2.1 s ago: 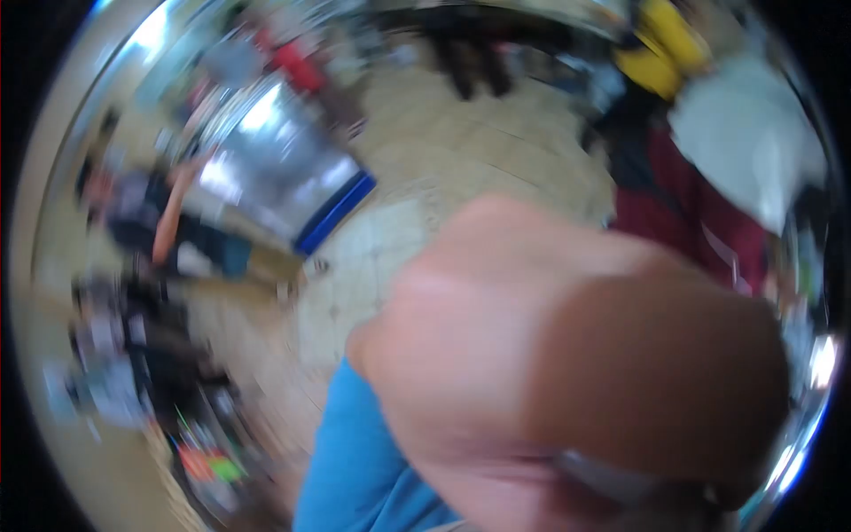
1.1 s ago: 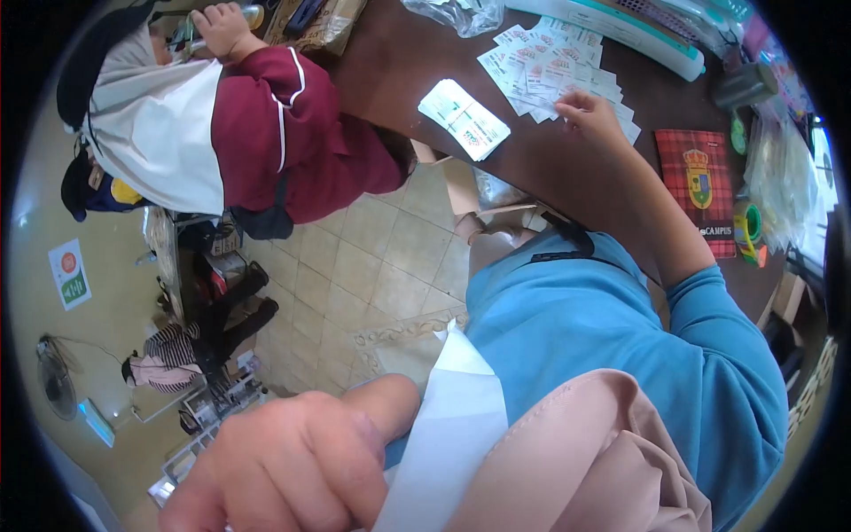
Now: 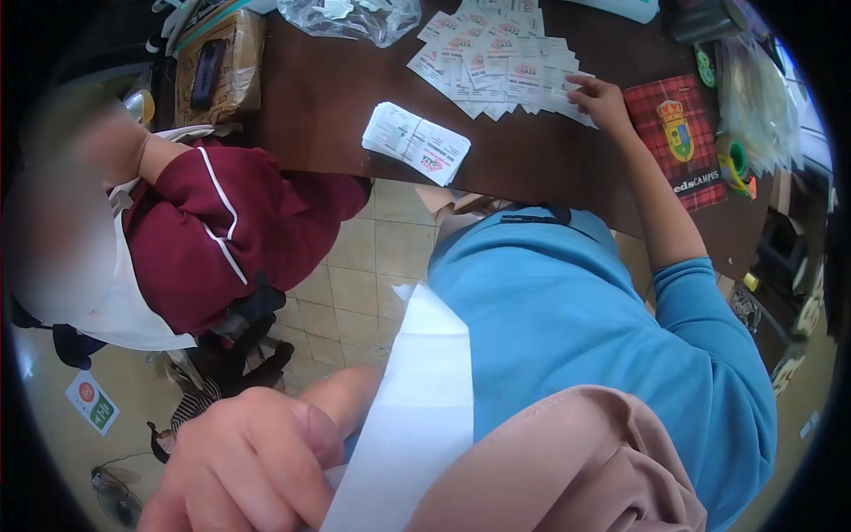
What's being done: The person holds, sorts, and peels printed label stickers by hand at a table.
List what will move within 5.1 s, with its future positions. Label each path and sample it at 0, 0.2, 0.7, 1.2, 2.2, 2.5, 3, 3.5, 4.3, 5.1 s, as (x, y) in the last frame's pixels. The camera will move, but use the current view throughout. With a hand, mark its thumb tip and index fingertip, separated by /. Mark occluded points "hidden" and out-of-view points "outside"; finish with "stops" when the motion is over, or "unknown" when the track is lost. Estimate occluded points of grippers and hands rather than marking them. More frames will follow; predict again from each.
long white sticker strip: (415, 406) (459, 416) (490, 464) (485, 310) (517, 225) (523, 227) (519, 242) (495, 224) (552, 336) (605, 422)
white printed label: (565, 104) (565, 104) (565, 104) (567, 104) (600, 42) stops
white printed label: hidden hidden hidden hidden hidden hidden (583, 111) (583, 111) (553, 102) (551, 110)
left hand: outside outside outside (442, 391)/(430, 365) (496, 198)/(493, 170) (501, 204)/(496, 179) (489, 205)/(491, 184) (459, 198)/(463, 183) (566, 439)/(582, 405) outside
right hand: (568, 92)/(566, 80) (562, 93)/(567, 75) (552, 91)/(566, 68) (573, 106)/(576, 70) (563, 236)/(559, 218) (563, 243)/(566, 235) (548, 248)/(551, 244) (529, 228)/(534, 227) (556, 99)/(559, 76) (576, 116)/(580, 89)

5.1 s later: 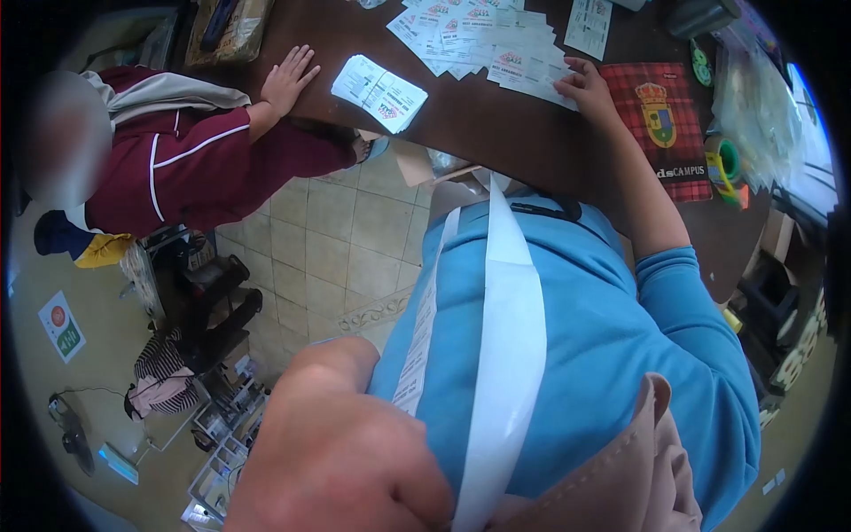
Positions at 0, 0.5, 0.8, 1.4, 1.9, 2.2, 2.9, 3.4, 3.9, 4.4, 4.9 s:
long white sticker strip: (508, 346) (538, 308) (522, 310) (516, 299) (525, 282) (514, 301) (510, 308) (481, 174) (448, 161) (462, 153) (465, 155)
white printed label: (529, 74) (535, 78) (536, 74) (535, 75) (532, 77) (527, 73) (524, 70) (528, 76) (532, 75) (556, 81) (538, 90)
left hand: outside (500, 434)/(458, 437) (478, 412)/(447, 414) (540, 362)/(518, 361) (531, 318)/(526, 316) (535, 293)/(537, 291) (470, 262)/(488, 250) (444, 189)/(447, 177) (398, 135)/(404, 112) (435, 127)/(442, 109) (429, 129)/(434, 110)
right hand: (554, 83)/(564, 62) (558, 81)/(566, 60) (559, 82)/(565, 61) (556, 75)/(563, 55) (555, 78)/(564, 57) (545, 81)/(553, 57) (533, 83)/(544, 60) (553, 96)/(562, 63) (561, 102)/(570, 66) (582, 85)/(584, 68) (568, 114)/(572, 79)

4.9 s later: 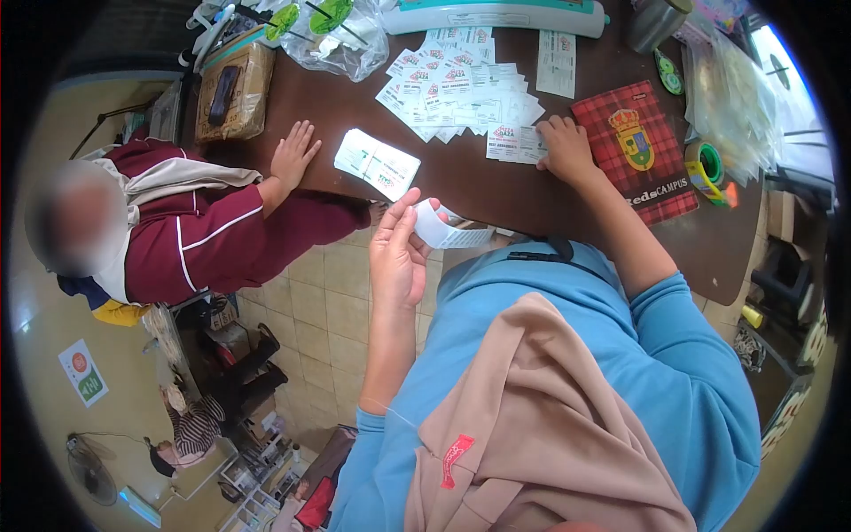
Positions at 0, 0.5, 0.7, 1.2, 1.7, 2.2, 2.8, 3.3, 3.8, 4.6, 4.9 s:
long white sticker strip: (445, 229) (445, 236) (446, 234) (444, 233) (446, 235) (429, 253) (432, 252) (430, 251) (444, 236) (430, 240) (422, 253)
white printed label: (516, 144) (518, 141) (522, 141) (557, 77) (560, 83) (560, 83) (560, 83) (560, 83) (560, 83) hidden hidden
white printed label: hidden hidden (513, 158) (537, 155) (537, 155) (537, 155) (538, 147) (535, 152) (545, 163) (561, 73) (561, 73)
left hand: (412, 211)/(416, 192) (414, 225)/(415, 202) (417, 222)/(419, 199) (403, 215)/(411, 194) (415, 213)/(422, 194) (397, 235)/(401, 220) (405, 236)/(409, 219) (404, 233)/(410, 217) (412, 221)/(415, 201) (411, 226)/(410, 209) (410, 243)/(417, 228)
right hand: (545, 163)/(542, 129) (545, 167)/(545, 130) (544, 163)/(545, 132) (564, 83)/(568, 68) (469, 239)/(461, 230) (544, 161)/(543, 159) (554, 162)/(563, 141) (555, 166)/(564, 134) (554, 159)/(558, 142) (449, 239)/(445, 237) (461, 165)/(457, 147)

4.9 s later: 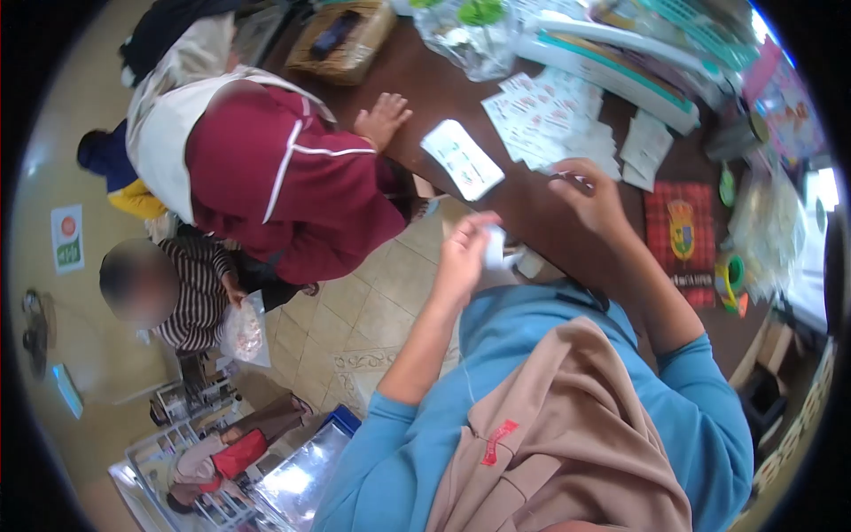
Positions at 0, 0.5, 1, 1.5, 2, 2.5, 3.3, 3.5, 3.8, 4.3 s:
long white sticker strip: (496, 247) (482, 273) (459, 314) (420, 377) (328, 328) (366, 283) (496, 276) (521, 255) (562, 242) (570, 246)
left hand: (490, 234)/(500, 224) (499, 386)/(513, 359) (432, 472)/(461, 455) (298, 459)/(322, 453) (184, 393)/(205, 389) (232, 364)/(219, 347) (494, 295)/(516, 313) (515, 243)/(508, 244) (555, 232)/(543, 209) (580, 218)/(586, 188)
right hand: (556, 189)/(558, 173) (562, 173)/(563, 127) (584, 200)/(603, 160) (574, 207)/(595, 178) (539, 182)/(565, 160) (579, 192)/(604, 176) (640, 205)/(646, 196) (629, 203)/(628, 203) (610, 189)/(612, 187) (606, 191)/(610, 163)

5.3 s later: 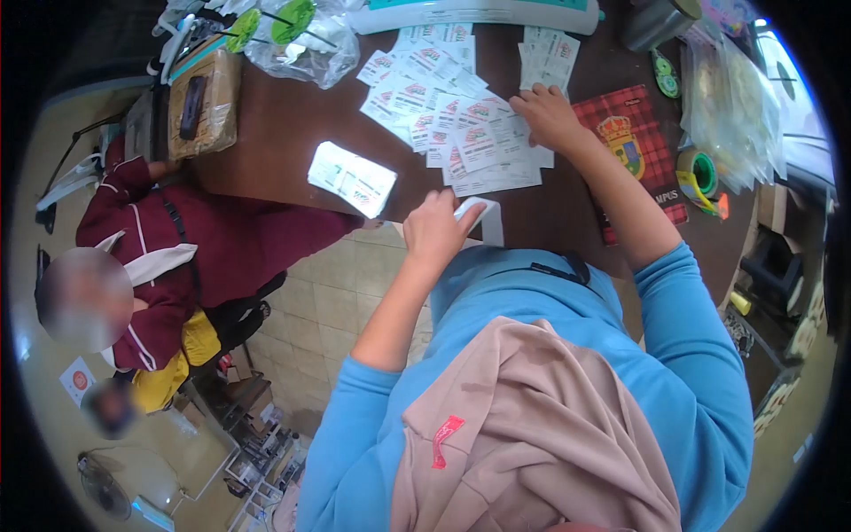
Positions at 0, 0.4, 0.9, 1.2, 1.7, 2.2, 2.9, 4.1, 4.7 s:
long white sticker strip: (481, 213) (414, 239) (454, 230) (453, 234) (446, 223) (450, 230) (458, 235) (430, 218) (457, 251)
white printed label: (489, 130) (479, 125) (526, 75) (593, 62) (606, 75) stops
white printed label: hidden hidden hidden hidden hidden (479, 155) (479, 155) (480, 147) (479, 127)
left hand: (474, 214)/(453, 194) (398, 217)/(410, 221) (426, 198)/(441, 190) (421, 208)/(431, 192) (423, 193)/(439, 187) (434, 204)/(450, 199) (448, 210)/(457, 208) (474, 191)/(489, 157) (440, 219)/(435, 187)
right hand: (534, 139)/(518, 109) (525, 126)/(529, 119) (555, 93)/(555, 95) (544, 143)/(552, 119) (464, 229)/(451, 215) (471, 240)/(461, 230) (478, 240)/(476, 233) (498, 152)/(489, 121) (498, 128)/(495, 120)

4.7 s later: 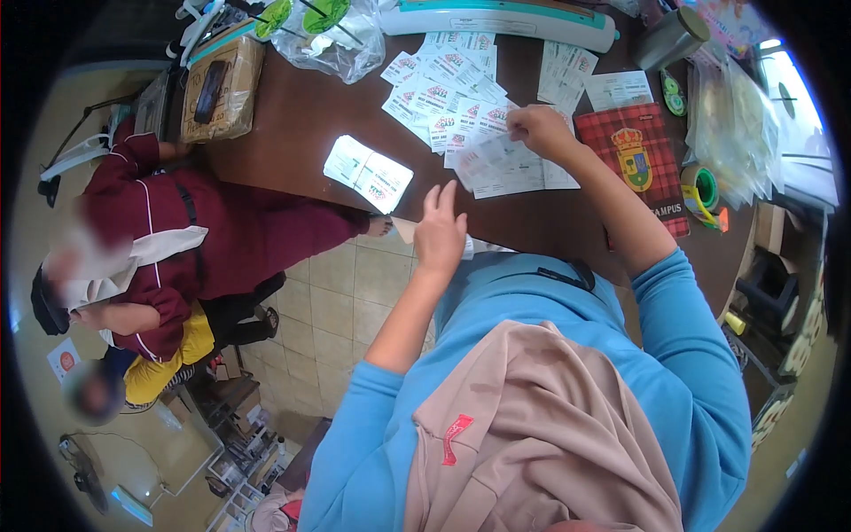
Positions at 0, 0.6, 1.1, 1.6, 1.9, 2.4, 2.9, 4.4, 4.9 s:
long white sticker strip: (472, 247) (474, 250) (483, 221) (491, 236) (511, 230) (511, 237) (507, 236) (505, 224) (524, 213)
white printed label: (500, 130) (552, 89) stops
white printed label: hidden (514, 161) (514, 161) (514, 161) (514, 161) (507, 162) (505, 159) (564, 109) hidden
left hand: (457, 215)/(455, 183) (474, 219)/(470, 200) (468, 183)/(456, 162) (483, 212)/(472, 194) (490, 188)/(494, 170) (494, 200)/(513, 173) (486, 201)/(499, 180) (524, 186)/(518, 146) (555, 155)/(545, 109)
right hand: (517, 133)/(515, 125) (547, 175)/(557, 150) (491, 217)/(496, 203) (505, 234)/(504, 229) (544, 180)/(543, 170) (528, 171)/(530, 145) (539, 166)/(526, 134) (570, 117)/(584, 89) (640, 96)/(649, 96)

